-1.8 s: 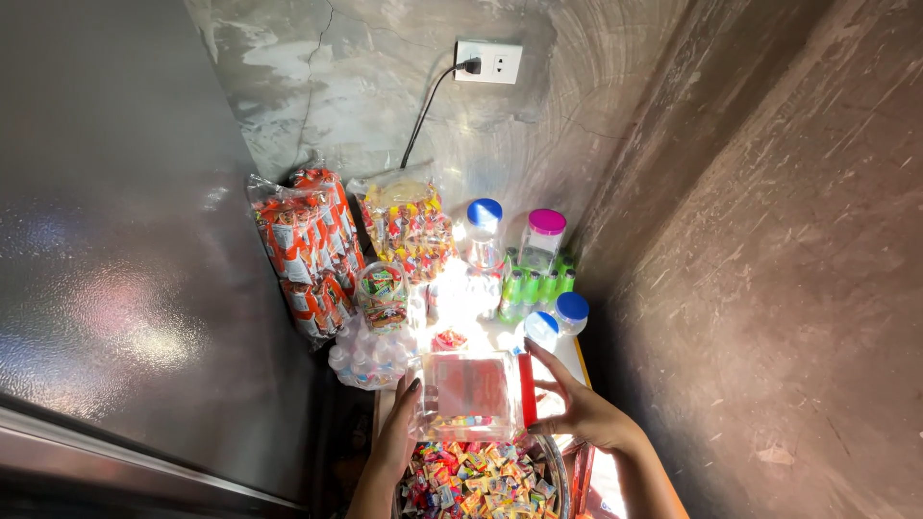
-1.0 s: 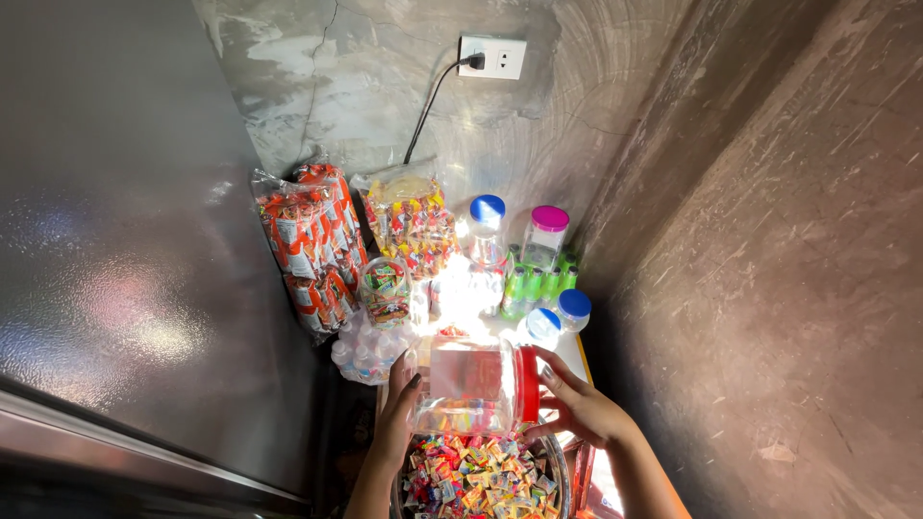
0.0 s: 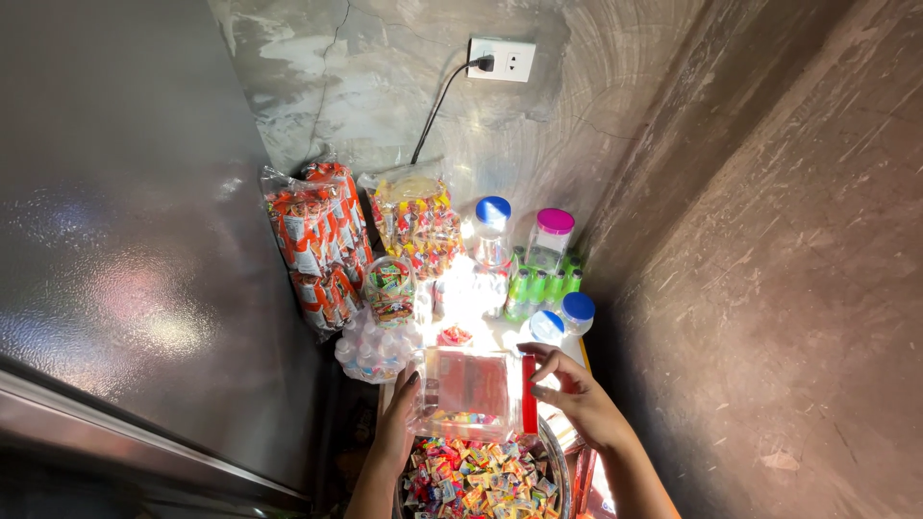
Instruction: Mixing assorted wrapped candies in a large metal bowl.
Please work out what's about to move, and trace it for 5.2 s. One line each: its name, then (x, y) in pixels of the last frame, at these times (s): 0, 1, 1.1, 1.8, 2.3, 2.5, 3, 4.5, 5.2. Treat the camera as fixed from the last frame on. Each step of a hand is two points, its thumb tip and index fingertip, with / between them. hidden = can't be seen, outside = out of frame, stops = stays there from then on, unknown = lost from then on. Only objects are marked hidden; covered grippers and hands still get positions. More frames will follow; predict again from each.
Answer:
clear square plastic jar: (467, 394) (464, 400) (467, 401) (437, 395) (437, 400) (457, 398) (490, 380) hidden (481, 325)
red jar lid: (529, 394) (526, 388) (530, 385) (506, 431) (480, 443) (491, 430) (520, 398) (478, 365) (393, 432)
left hand: (412, 381)/(412, 364) (402, 391)/(417, 379) (400, 393)/(418, 380) (375, 398)/(404, 391) (384, 389)/(410, 382) (408, 383)/(428, 383) (456, 365)/(447, 367) (465, 359)/(462, 352) (381, 440)/(372, 442)
right hand: (537, 391)/(535, 379) (527, 428)/(526, 349) (529, 430)/(528, 351) (520, 437)/(499, 383) (488, 443)/(481, 400) (498, 431)/(495, 395) (524, 392)/(527, 367) (494, 343)/(476, 355) (485, 356)/(493, 310)

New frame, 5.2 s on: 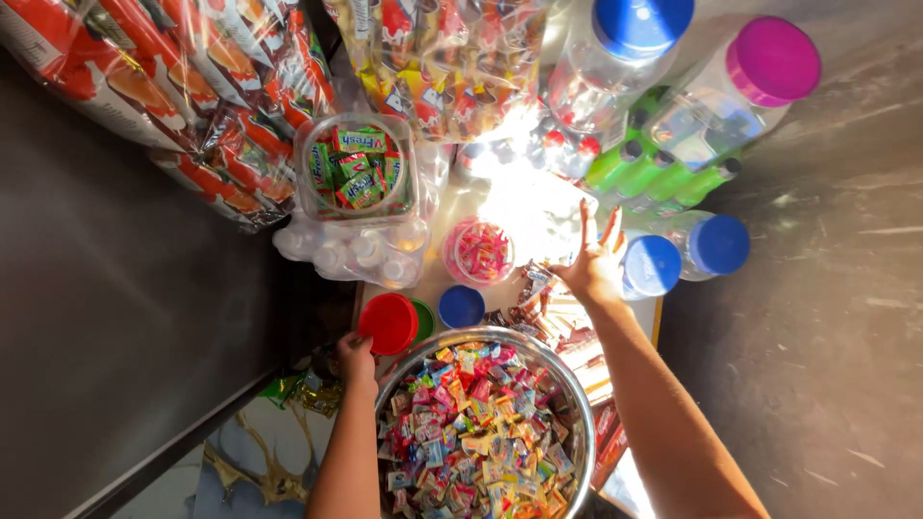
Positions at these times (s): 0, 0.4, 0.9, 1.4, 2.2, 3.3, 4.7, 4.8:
clear square plastic jar: (555, 219) (552, 216) (629, 220) (586, 316) (612, 205) (534, 250) (538, 266) (538, 266)
red jar lid: (388, 323) (404, 330) (410, 324) stops
round jar of pink candies: (479, 252) (479, 252) (479, 252) (479, 252) (488, 240) (475, 232) (474, 240) (474, 240)
left hand: (371, 332)/(359, 329) (386, 342)/(372, 331) (431, 327)/(433, 317) (538, 329)/(527, 262) (497, 286)/(470, 247) (485, 269)/(457, 241) (415, 438)/(417, 419) (415, 442)/(417, 424)
right hand: (547, 272)/(587, 198) (552, 260)/(578, 188) (630, 251)/(686, 213) (655, 317)/(602, 305) (628, 217)/(632, 203) (555, 281)/(563, 239) (531, 474)/(534, 454) (528, 477)/(530, 456)

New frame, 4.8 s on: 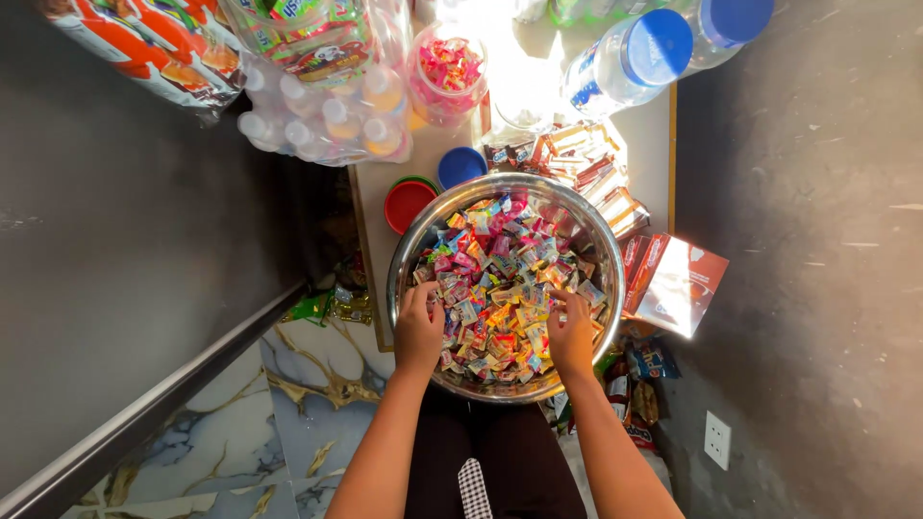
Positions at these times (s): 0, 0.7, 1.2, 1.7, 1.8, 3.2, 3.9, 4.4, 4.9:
handful of pink wrapped candies: hidden hidden hidden (500, 250) (501, 251) (568, 290) hidden hidden (490, 268)
left hand: (437, 302)/(435, 286) (467, 293)/(465, 277) (449, 276)/(449, 264) (467, 279)/(463, 268) (465, 275)/(461, 268) (477, 271)/(467, 272) (469, 283)/(464, 273) (468, 297)/(457, 280) (466, 286)/(456, 285)
right hand: (555, 311)/(553, 292) (551, 298)/(554, 286) (507, 278)/(507, 265) (498, 263)/(506, 239) (499, 262)/(506, 244) (580, 284)/(587, 288) (504, 275)/(503, 270) (479, 280)/(492, 271) (488, 279)/(499, 278)

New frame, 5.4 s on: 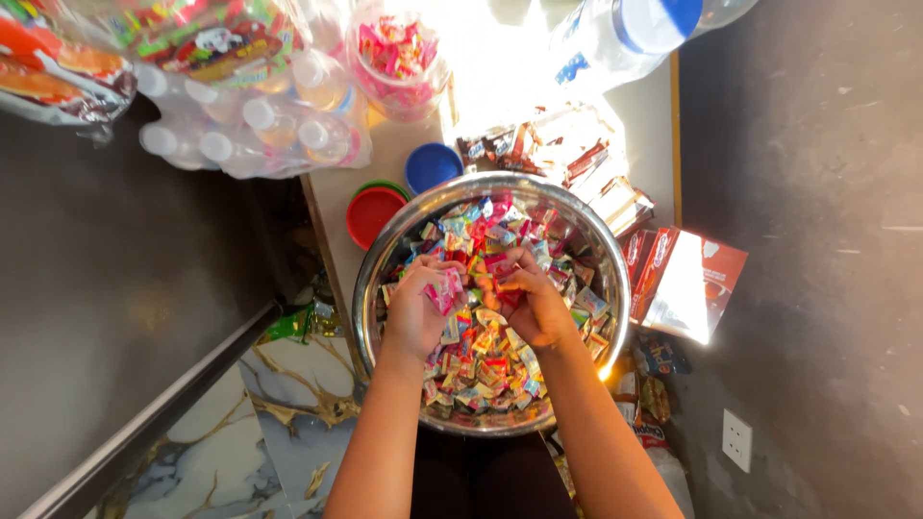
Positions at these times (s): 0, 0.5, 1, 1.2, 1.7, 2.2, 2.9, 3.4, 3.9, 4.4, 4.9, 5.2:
handful of pink wrapped candies: (444, 290) (479, 186) (484, 71) (486, 65) (488, 74) (489, 84) hidden hidden hidden hidden hidden hidden
handful of pink wrapped candies: (505, 277) (508, 193) (522, 75) (524, 56) (498, 67) hidden hidden hidden hidden hidden hidden hidden
left hand: (439, 277)/(436, 266) (481, 191)/(478, 164) (486, 94)/(476, 49) (481, 82)/(466, 34) (471, 80)/(459, 36) (478, 99)/(478, 80) (433, 260)/(435, 250) (412, 305)/(411, 298) (408, 342)/(397, 327) (400, 325)/(399, 307) (431, 334)/(419, 334) (439, 350)/(428, 334)
right hand: (504, 280)/(505, 261) (516, 183)/(511, 162) (519, 81)/(524, 52) (512, 64)/(521, 32) (516, 66)/(523, 34) (546, 83)/(537, 67) (528, 241)/(522, 231) (446, 306)/(448, 281) (455, 293)/(468, 293) (499, 325)/(495, 313) (510, 356)/(510, 347) (501, 385)/(505, 354)

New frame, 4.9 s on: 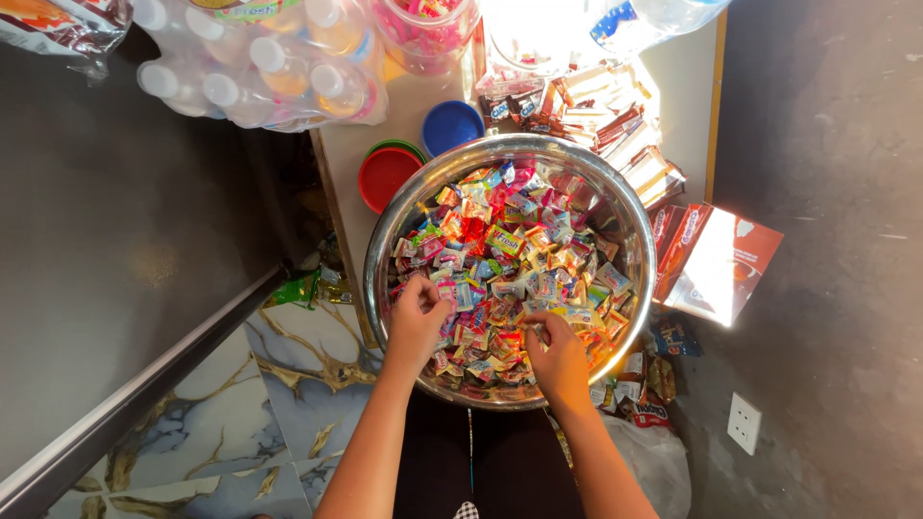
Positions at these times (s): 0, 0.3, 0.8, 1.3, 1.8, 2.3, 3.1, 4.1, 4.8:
handful of pink wrapped candies: (437, 300) (443, 310) (452, 340) (461, 334) (471, 329) (480, 323) (474, 302) (502, 2) (542, 23)
handful of magenta wrapped candies: hidden hidden hidden (529, 312) (531, 307) (536, 305) (565, 292) (559, 40) hidden
left hand: (447, 301)/(434, 300) (454, 318)/(444, 300) (454, 318)/(458, 295) (470, 326)/(460, 312) (487, 333)/(478, 321) (494, 332)/(480, 325) (478, 279)/(480, 262) (520, 18)/outside (535, 27)/outside
right hand: (529, 329)/(530, 320) (517, 358)/(524, 327) (522, 336)/(534, 318) (541, 307)/(542, 309) (545, 300)/(545, 304) (556, 297)/(556, 303) (582, 261)/(572, 266) (600, 11)/(571, 8) (626, 3)/(596, 0)

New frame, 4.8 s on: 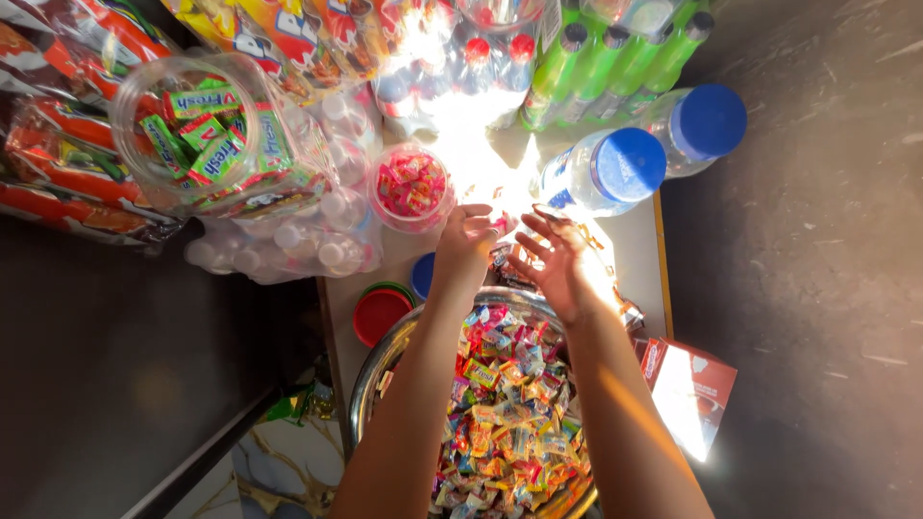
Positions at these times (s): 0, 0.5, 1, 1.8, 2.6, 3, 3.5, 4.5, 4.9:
handful of pink wrapped candies: hidden hidden hidden (498, 378) (491, 342) (486, 357) (479, 377) (483, 261) (476, 218)
handful of magenta wrapped candies: hidden hidden hidden (559, 397) (542, 341) (538, 345) (553, 366) (515, 275) (512, 225)
left hand: (493, 230)/(483, 206) (518, 335)/(521, 319) (527, 365)/(530, 348) (505, 373)/(499, 368) (494, 349)/(488, 326) (470, 347)/(480, 328) (483, 356)/(481, 357) (496, 277)/(486, 244) (483, 229)/(466, 197)
right hand: (559, 220)/(539, 209) (620, 353)/(609, 337) (580, 382)/(577, 371) (566, 394)/(565, 394) (545, 345)/(548, 331) (534, 352)/(539, 340) (545, 366)/(543, 370) (532, 270)/(520, 248) (533, 212)/(520, 195)

